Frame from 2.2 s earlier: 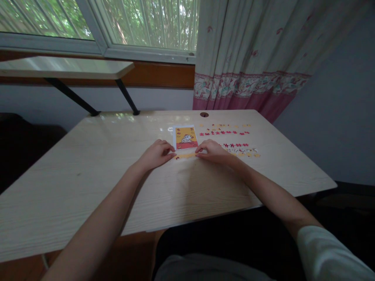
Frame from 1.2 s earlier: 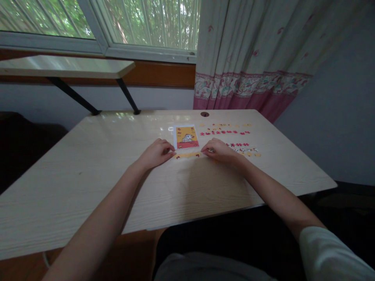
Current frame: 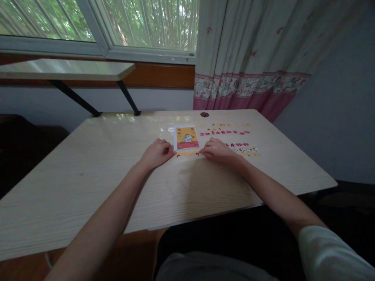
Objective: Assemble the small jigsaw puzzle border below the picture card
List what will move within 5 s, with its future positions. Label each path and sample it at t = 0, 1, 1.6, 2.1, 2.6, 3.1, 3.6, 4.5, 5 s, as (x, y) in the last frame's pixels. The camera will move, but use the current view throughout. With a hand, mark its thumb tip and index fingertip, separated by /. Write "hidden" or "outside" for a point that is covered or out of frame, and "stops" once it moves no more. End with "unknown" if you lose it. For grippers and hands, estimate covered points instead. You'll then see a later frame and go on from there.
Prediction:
yellow puzzle piece with red leaf: (213, 125) (213, 125) (213, 125) (213, 125) (212, 124) (208, 121) (189, 149) (188, 148) (181, 157)
left hand: (174, 153)/(170, 155) (174, 151)/(169, 154) (173, 150)/(169, 153) (171, 148)/(167, 152) (172, 148)/(168, 152) (173, 148)/(169, 152) (188, 152)/(186, 153) (188, 150)/(185, 153) (173, 150)/(173, 147)
right hand: (203, 153)/(200, 153) (203, 152)/(199, 152) (211, 139)/(209, 141) (216, 126)/(214, 125) (216, 127)/(216, 127) (207, 126)/(208, 123) (190, 152)/(192, 147) (193, 149)/(192, 150) (185, 157)/(186, 158)

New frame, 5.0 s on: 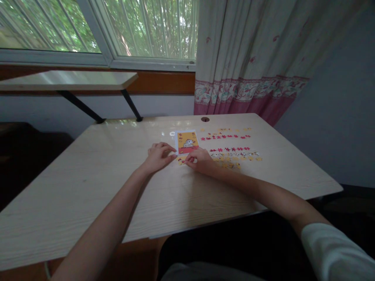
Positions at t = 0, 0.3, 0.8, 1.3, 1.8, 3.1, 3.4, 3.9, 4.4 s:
left hand: (175, 155)/(175, 152) (175, 157)/(174, 152) (176, 158)/(175, 153) (174, 156)/(175, 155) (175, 158)/(176, 157) (176, 160)/(177, 158) (177, 160)/(177, 158) (178, 158)/(178, 158) (180, 161)/(180, 160)
right hand: (186, 162)/(187, 163) (183, 162)/(184, 163) (185, 161)/(186, 162) (185, 161)/(185, 162) (182, 164)/(181, 164) (181, 161)/(183, 161) (182, 161)/(184, 162) (201, 153)/(201, 154) (199, 157)/(200, 155)

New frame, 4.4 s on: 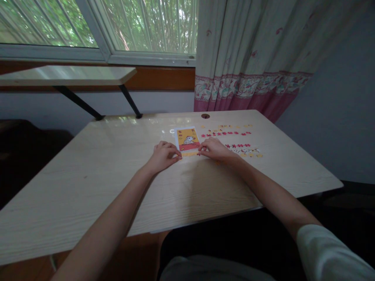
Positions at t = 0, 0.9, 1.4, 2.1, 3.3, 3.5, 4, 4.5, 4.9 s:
left hand: (180, 157)/(180, 156) (176, 156)/(176, 155) (177, 156)/(176, 155) (177, 155)/(176, 155) (174, 153)/(174, 153) stops
right hand: (199, 153)/(200, 152) (201, 152)/(200, 153) (201, 152)/(200, 153) (209, 141)/(208, 142) unknown

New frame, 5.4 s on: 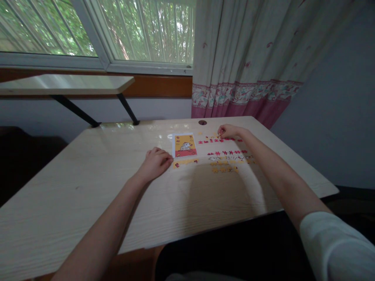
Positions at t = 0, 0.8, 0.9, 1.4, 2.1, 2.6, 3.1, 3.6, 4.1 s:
yellow puzzle piece with dark red marks: (219, 135) (194, 163) (194, 165) (193, 162) (202, 155) (197, 164) stops
left hand: (172, 160)/(172, 161) (189, 165)/(189, 166) (190, 165)/(189, 166) (189, 163)/(189, 164) (184, 157)/(185, 157) (186, 167)/(188, 163) (190, 173)/(194, 165) stops
right hand: (222, 139)/(220, 136) (197, 165)/(193, 158) (196, 166)/(193, 160) (198, 162)/(195, 158) (203, 156)/(202, 152) (199, 165)/(199, 162) stops

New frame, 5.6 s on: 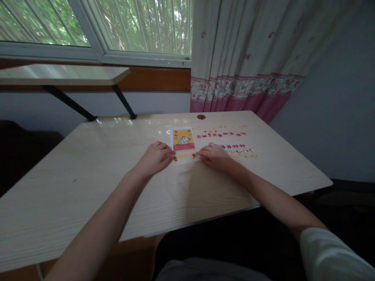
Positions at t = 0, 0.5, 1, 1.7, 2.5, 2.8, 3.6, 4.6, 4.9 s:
right hand: (201, 157)/(197, 155) (201, 158)/(197, 158) (200, 158)/(196, 157) (200, 158)/(196, 158) (200, 158)/(198, 158) (201, 158)/(198, 158) (221, 134)/(219, 136) (212, 133)/(211, 132) (213, 131)/(215, 133)

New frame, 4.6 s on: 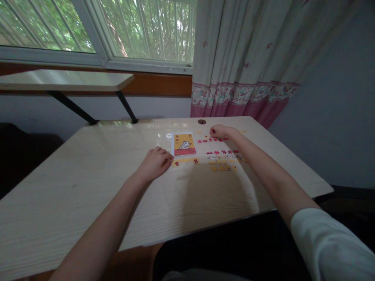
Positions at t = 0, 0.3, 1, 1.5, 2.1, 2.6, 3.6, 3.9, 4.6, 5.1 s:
small yellow puzzle piece: (211, 136) (213, 135) (194, 164) (192, 157) (193, 156) (194, 160) (209, 133) (209, 134) (211, 134) (213, 135)
plain yellow puzzle piece: (200, 133) (200, 133) (200, 133) (200, 133) (200, 133) (200, 133) (200, 133) (200, 133) (192, 137) (196, 163)
left hand: (171, 160)/(173, 161) (172, 160)/(172, 160) (191, 166)/(191, 169) (189, 160)/(188, 162) (190, 158)/(188, 160) (189, 164)/(189, 167) (173, 151)/(174, 153) (173, 151)/(173, 153) (179, 154)/(178, 156) (195, 167)/(194, 170)
right hand: (213, 137)/(212, 137) (214, 136)/(215, 138) (194, 168)/(197, 170) (196, 157)/(197, 161) (196, 156)/(196, 159) (195, 161)/(196, 163) (209, 132)/(209, 134) (200, 132)/(202, 131) (193, 141)/(191, 141) (196, 165)/(195, 160)

